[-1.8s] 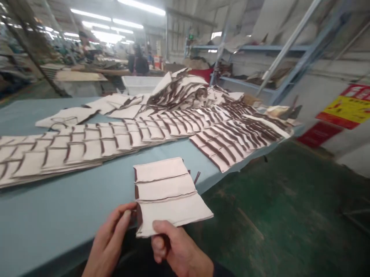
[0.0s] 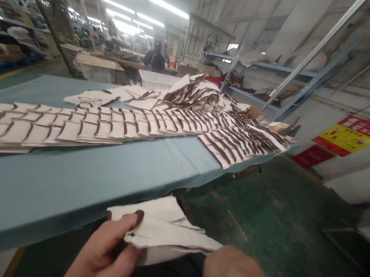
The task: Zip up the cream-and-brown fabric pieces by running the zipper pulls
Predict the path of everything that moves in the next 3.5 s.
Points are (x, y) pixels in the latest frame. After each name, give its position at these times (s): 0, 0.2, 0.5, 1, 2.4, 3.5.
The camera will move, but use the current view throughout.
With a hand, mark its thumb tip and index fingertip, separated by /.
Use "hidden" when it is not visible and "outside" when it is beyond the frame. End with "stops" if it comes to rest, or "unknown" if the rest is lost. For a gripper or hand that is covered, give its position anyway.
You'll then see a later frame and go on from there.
cream-and-brown fabric pouch: (162, 229) (166, 252) (152, 249) (144, 255) (136, 269) (133, 275)
right hand: (185, 271)/(185, 269) (174, 248)/(182, 242) (157, 265)/(170, 259) (137, 264)/(156, 251) (127, 248)/(122, 250) (122, 232)/(125, 236)

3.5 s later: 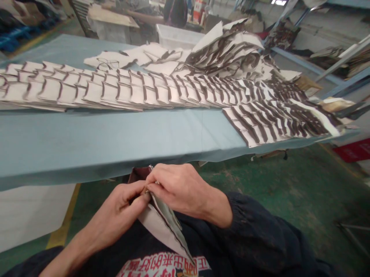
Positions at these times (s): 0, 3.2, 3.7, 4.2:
white fabric strip: hidden (243, 100) (248, 93) (222, 127)
right hand: (147, 185)/(150, 189) (242, 102)/(245, 102) (245, 93)/(247, 94) (219, 129)/(217, 128)

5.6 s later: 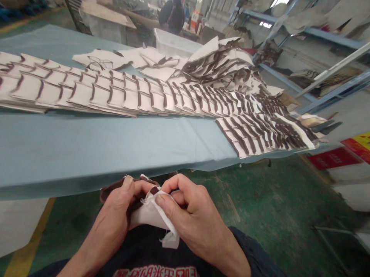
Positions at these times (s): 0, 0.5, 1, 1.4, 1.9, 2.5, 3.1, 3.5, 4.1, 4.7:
cream-and-brown fabric pouch: (143, 213) (147, 219) (147, 222) (151, 220) (154, 214) (161, 228) (162, 242) (158, 238) stops
white fabric strip: (165, 219) (169, 228) (170, 234) (168, 235) (172, 222) (169, 237) (162, 259) (159, 265) (151, 257) (149, 267)
left hand: (134, 172)/(151, 201) (132, 178)/(150, 205) (150, 196)/(158, 208) (156, 201)/(153, 217) (158, 203)/(159, 214) (159, 210)/(160, 227) (155, 217)/(158, 236) (146, 223)/(155, 235) (142, 224)/(158, 224) (141, 221)/(127, 245)
right hand: (151, 197)/(159, 201) (150, 204)/(158, 204) (148, 209)/(158, 208) (147, 215)/(158, 208) (148, 204)/(163, 201) (158, 200)/(162, 204) (153, 227)/(167, 216) (154, 234)/(173, 227) (154, 230)/(163, 227) (157, 238)/(160, 241)

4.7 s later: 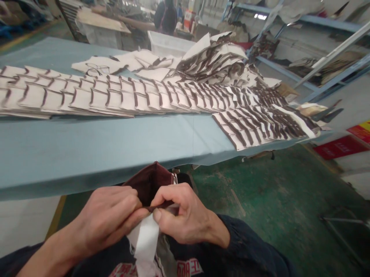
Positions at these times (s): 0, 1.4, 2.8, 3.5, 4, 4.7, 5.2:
cream-and-brown fabric pouch: (156, 219) (160, 219) (153, 229) (151, 237) stops
white fabric strip: (146, 242) (119, 222) hidden hidden hidden hidden hidden
left hand: (139, 206)/(127, 226) (126, 184)/(110, 202) (163, 199)/(149, 208) (158, 202)/(151, 210) (155, 198)/(148, 213) (148, 207)/(134, 217) (140, 197)/(130, 211)
right hand: (153, 219)/(156, 221) (177, 198)/(183, 200) (157, 205)/(168, 198) (154, 205)/(163, 200) (158, 202)/(164, 204) (155, 203)/(153, 207) (155, 195)/(154, 201)

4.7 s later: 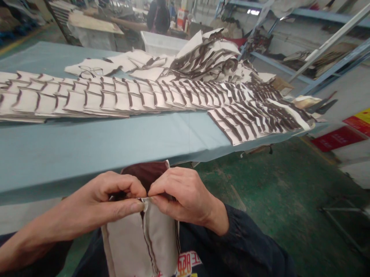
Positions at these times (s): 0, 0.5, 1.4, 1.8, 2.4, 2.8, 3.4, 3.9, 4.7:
cream-and-brown fabric pouch: (145, 229) (143, 231) (154, 231) (154, 228) (148, 232) (145, 229) (144, 223) (147, 220) (149, 228)
left hand: (142, 201)/(129, 211) (134, 191)/(124, 206) (143, 191)/(131, 200) (135, 193)/(158, 194) (136, 192)/(135, 207) (138, 195)/(137, 209) (129, 194)/(109, 214) (117, 190)/(119, 200) (137, 198)/(134, 216)
right hand: (148, 196)/(147, 200) (148, 189)/(148, 195) (147, 196)/(151, 196) (152, 197)/(160, 195) (155, 202)/(156, 206) (148, 204)/(149, 207) (165, 189)/(168, 189) (158, 201)/(160, 205) (152, 203)/(145, 205)

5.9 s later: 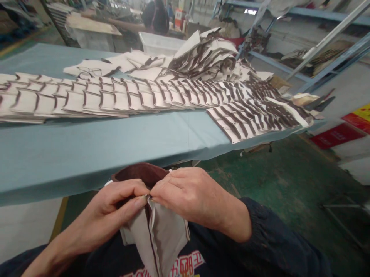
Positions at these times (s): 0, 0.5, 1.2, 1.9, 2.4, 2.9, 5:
cream-and-brown fabric pouch: (153, 222) (156, 224) (158, 221) (156, 223) (157, 222) (158, 218) (144, 220)
white fabric strip: (109, 183) (115, 183) (116, 179) (108, 187) (108, 189) (114, 182) (106, 182)
left hand: (144, 194)/(138, 214) (151, 196)/(147, 213) (148, 193)/(146, 210) (151, 195)/(142, 224) unknown
right hand: (149, 193)/(158, 201) (149, 198)/(156, 199) (152, 194)/(156, 199) (160, 193)/(165, 203) (166, 188)/(164, 198) (159, 190)/(157, 197) (143, 209)/(150, 204)

